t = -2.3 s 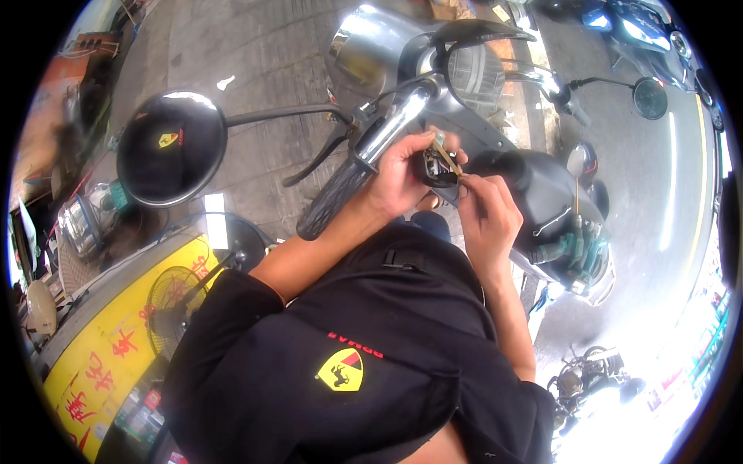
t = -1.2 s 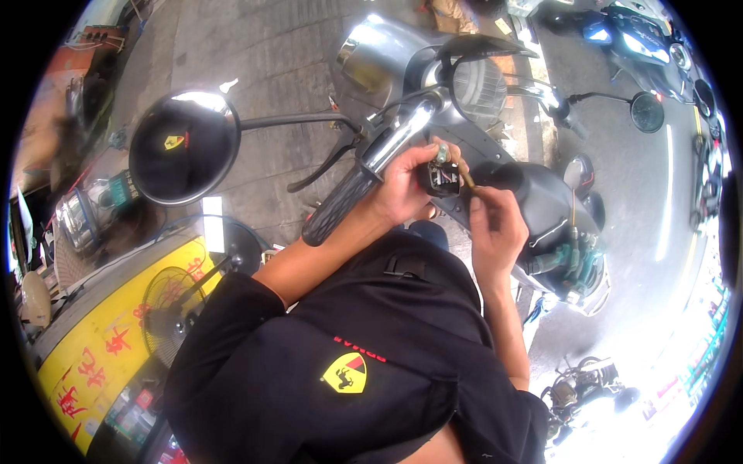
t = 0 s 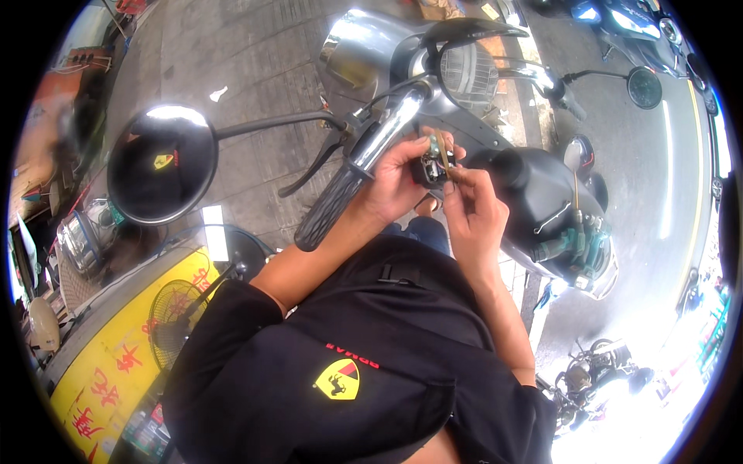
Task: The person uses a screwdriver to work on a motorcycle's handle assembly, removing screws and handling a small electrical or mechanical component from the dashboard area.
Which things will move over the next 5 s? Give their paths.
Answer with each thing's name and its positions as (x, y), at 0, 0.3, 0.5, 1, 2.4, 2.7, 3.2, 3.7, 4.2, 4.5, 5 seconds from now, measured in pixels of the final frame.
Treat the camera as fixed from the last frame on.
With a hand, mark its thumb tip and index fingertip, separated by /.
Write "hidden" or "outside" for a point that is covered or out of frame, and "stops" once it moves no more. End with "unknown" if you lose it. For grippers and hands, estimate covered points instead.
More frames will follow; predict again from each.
thin brass-colored screwdriver with black end: (448, 171) (448, 168) (450, 170) (467, 165) (493, 183) (497, 155) (497, 143) (495, 143) (490, 136) stops
right hand: (450, 189)/(456, 181) (452, 188)/(456, 180) (456, 186)/(458, 177) (474, 175)/(471, 165) (589, 218)/(491, 179) (508, 156)/(487, 147) (474, 135)/(475, 136) (471, 137)/(471, 139) (469, 133)/(469, 133) stops

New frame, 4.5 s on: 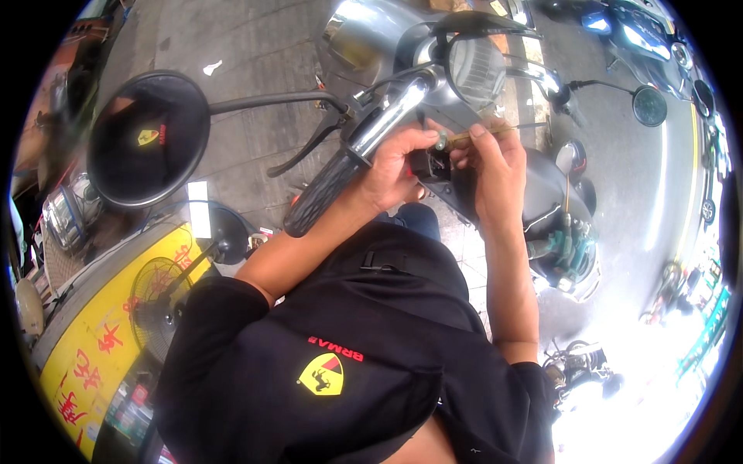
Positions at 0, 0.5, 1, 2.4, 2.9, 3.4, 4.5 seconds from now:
thin brass-colored screwdriver with black end: (493, 132) (494, 131) (499, 139) (496, 138) (500, 141) (497, 186) (490, 188)
right hand: (476, 125)/(473, 127) (472, 125)/(470, 127) (475, 131)/(479, 129) (473, 131)/(477, 129) (472, 133)/(477, 129) (460, 158)/(471, 149) (457, 158)/(468, 153)

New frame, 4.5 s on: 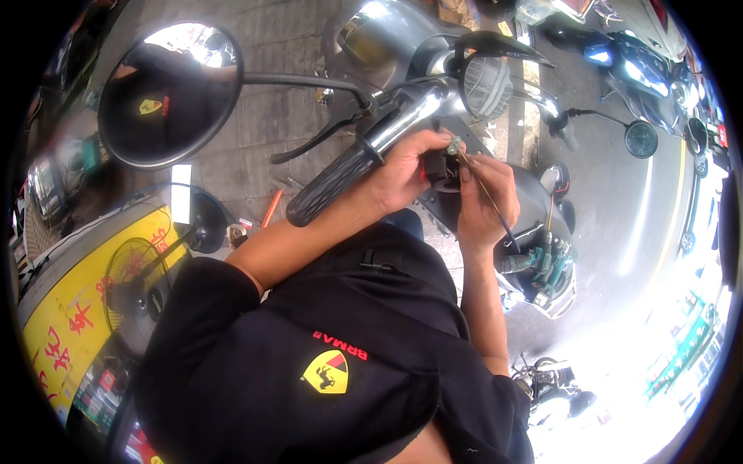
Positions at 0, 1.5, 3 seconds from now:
thin brass-colored screwdriver with black end: (490, 198) (508, 157) (507, 159)
right hand: (463, 167)/(474, 163) (487, 150)/(487, 147) (469, 154)/(467, 154)

